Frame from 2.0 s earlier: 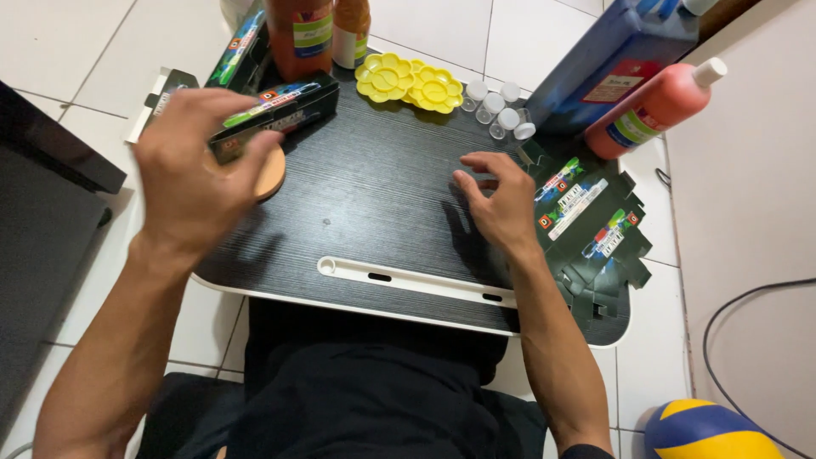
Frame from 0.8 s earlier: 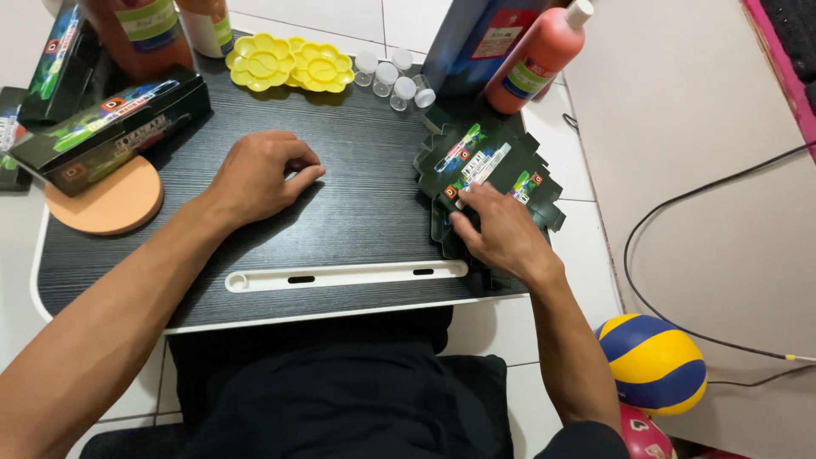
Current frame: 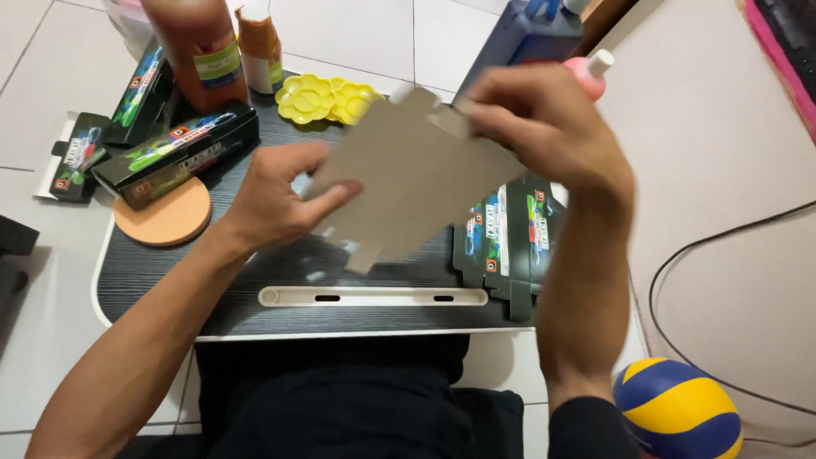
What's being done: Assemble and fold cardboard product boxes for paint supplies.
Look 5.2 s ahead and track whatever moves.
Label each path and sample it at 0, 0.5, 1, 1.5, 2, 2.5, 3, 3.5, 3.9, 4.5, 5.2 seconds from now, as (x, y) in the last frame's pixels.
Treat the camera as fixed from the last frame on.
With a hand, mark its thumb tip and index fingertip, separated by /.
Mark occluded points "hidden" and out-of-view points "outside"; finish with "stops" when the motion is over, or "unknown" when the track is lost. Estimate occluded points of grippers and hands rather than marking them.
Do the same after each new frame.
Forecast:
dark green printed cardboard box blank with white inside: (411, 176) (369, 148) (391, 164) (355, 219) (324, 193) (327, 184) (336, 182) (337, 191) (342, 189) (342, 187) (347, 193)
left hand: (356, 185)/(315, 193) (323, 134)/(329, 146) (321, 157)/(310, 147) (343, 267)/(338, 263) (348, 242)/(327, 241) (347, 236)/(331, 232) (341, 227)/(333, 209) (331, 233)/(299, 213) (314, 232)/(288, 205) (340, 231)/(338, 222) (347, 214)/(332, 196)
right hand: (468, 118)/(472, 132) (427, 159)/(444, 130) (453, 132)/(450, 120) (365, 163)/(365, 145) (370, 253)/(370, 236) (363, 230)/(366, 231) (367, 221)/(372, 213) (379, 227)/(403, 212) (395, 230)/(408, 211) (379, 232)/(383, 216) (370, 212)/(379, 192)

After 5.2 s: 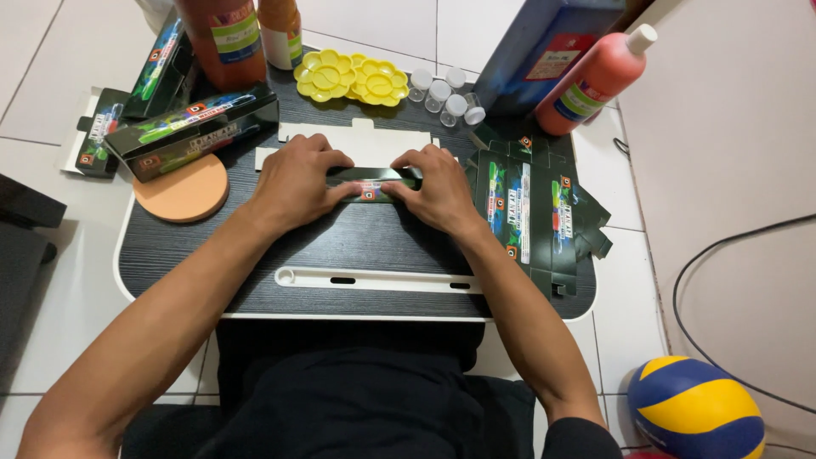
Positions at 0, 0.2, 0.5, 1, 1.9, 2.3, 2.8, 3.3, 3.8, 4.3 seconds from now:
left hand: (362, 188)/(348, 170) (370, 189)/(347, 165) (357, 199)/(338, 161) (332, 201)/(333, 165) (352, 207)/(347, 202) (322, 197)/(308, 196) (348, 197)/(349, 174) (348, 199)/(342, 180) (343, 200)/(335, 164) (341, 178)/(333, 133)
right hand: (386, 188)/(395, 167) (374, 194)/(395, 167) (386, 198)/(405, 165) (404, 201)/(410, 163) (401, 208)/(395, 202) (419, 203)/(418, 203) (399, 194)/(398, 175) (402, 199)/(404, 178) (411, 190)/(426, 163) (400, 157)/(426, 124)

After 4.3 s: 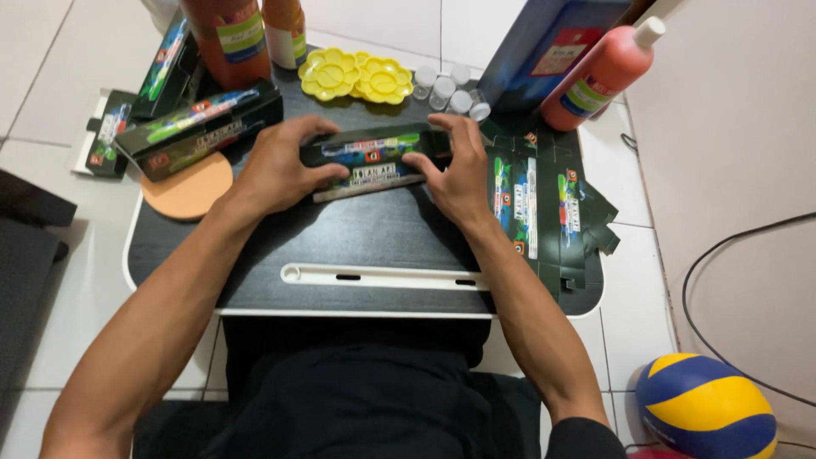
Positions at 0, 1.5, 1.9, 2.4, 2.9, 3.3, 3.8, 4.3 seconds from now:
dark green printed cardboard box blank with white inside: (375, 161) (361, 167) (359, 167) (366, 166) (369, 183) (390, 175) (405, 180) (382, 161)
left hand: (345, 175)/(337, 129) (364, 230)/(350, 199) (345, 233)/(329, 207) (361, 203)/(339, 174) (369, 183)/(357, 138) (413, 213)/(417, 177) (370, 252)/(398, 198) (366, 206)/(363, 203)
right hand: (404, 154)/(431, 119) (402, 196)/(400, 186) (408, 192)/(408, 188) (401, 179)/(416, 188) (416, 149)/(422, 146) (406, 158)/(421, 162) (456, 140)/(450, 140) (396, 180)/(396, 165)

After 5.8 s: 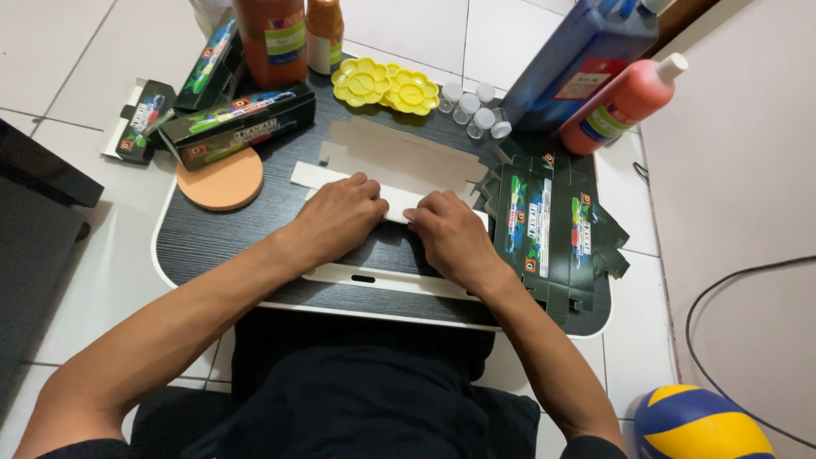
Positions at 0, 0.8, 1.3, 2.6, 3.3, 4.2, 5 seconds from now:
dark green printed cardboard box blank with white inside: (398, 179) (397, 173) (395, 171) (401, 171) (388, 165) (442, 155) (440, 162)
left hand: (383, 213)/(372, 215) (384, 213)/(380, 215) (365, 222)/(349, 203) (411, 208)/(403, 202) (405, 202)/(406, 187) (442, 189)/(409, 131) (422, 159)/(410, 137)
right hand: (413, 220)/(410, 220) (422, 217)/(407, 214) (441, 233)/(432, 219) (424, 206)/(425, 200) (466, 169)/(478, 162) (485, 149)/(493, 134) (474, 136)/(469, 139)

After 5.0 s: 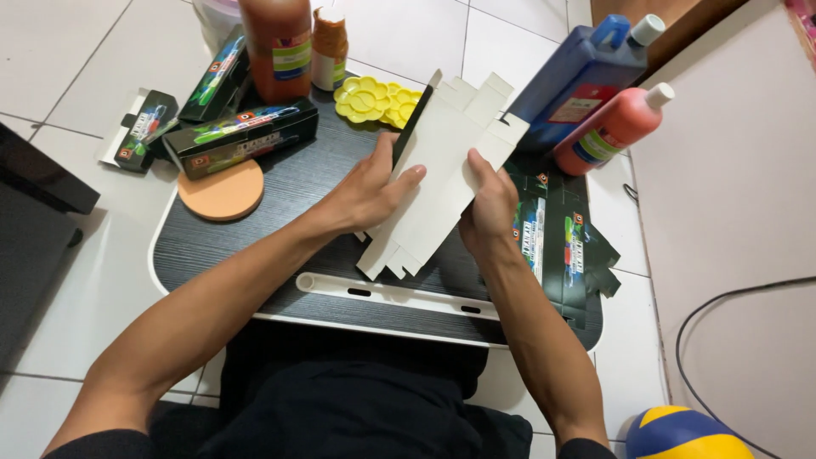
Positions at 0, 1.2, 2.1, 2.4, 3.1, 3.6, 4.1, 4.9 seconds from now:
dark green printed cardboard box blank with white inside: (436, 172) (430, 184) (415, 199) (425, 190) (425, 188) (431, 180) (421, 201) (424, 200)
left hand: (419, 168)/(408, 148) (413, 206)/(419, 187) (419, 216)/(403, 225) (419, 225)/(406, 210) (419, 161)/(422, 206) (405, 158)/(399, 159) (376, 148)/(379, 117) (387, 151)/(385, 129)
right hand: (470, 147)/(464, 151) (437, 167)/(434, 160) (442, 163)/(447, 169) (463, 154)/(466, 170) (473, 150)/(470, 160) (444, 171)/(449, 163) (420, 192)/(428, 192) (423, 189)/(433, 191)

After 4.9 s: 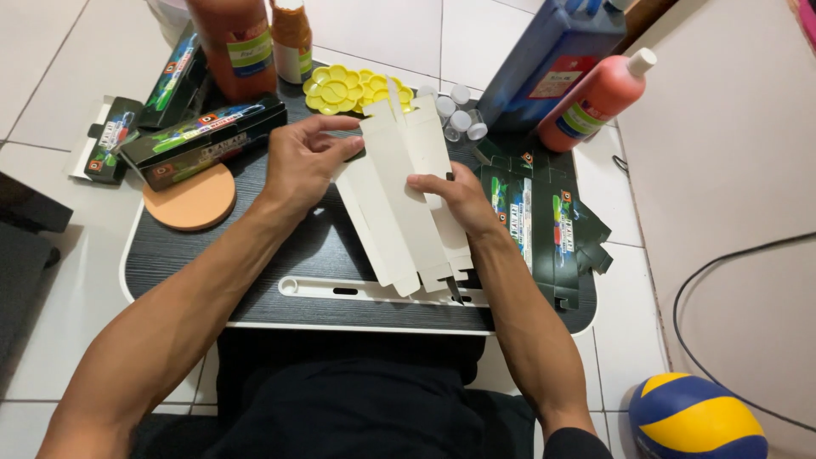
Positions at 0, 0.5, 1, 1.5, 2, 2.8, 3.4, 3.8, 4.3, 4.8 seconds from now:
dark green printed cardboard box blank with white inside: (402, 191) (391, 201) (388, 205) (389, 205) (388, 208) (393, 223) (391, 224) (397, 221) (394, 216) (386, 217)
left hand: (359, 143)/(355, 119) (338, 128)/(340, 123) (352, 149)/(350, 125) (357, 152)/(352, 130) (356, 159)/(353, 138) (376, 152)/(371, 154) (368, 162)/(369, 155) (390, 170)/(376, 145) (397, 176)/(377, 145) (376, 144)/(372, 130)
right hand: (397, 181)/(409, 181) (390, 192)/(413, 192) (385, 200)/(407, 197) (387, 199)/(409, 195) (386, 205)/(406, 198) (390, 201)/(402, 202) (393, 200)/(406, 198) (395, 195)/(407, 188) (397, 191)/(398, 181) (392, 191)/(388, 178)

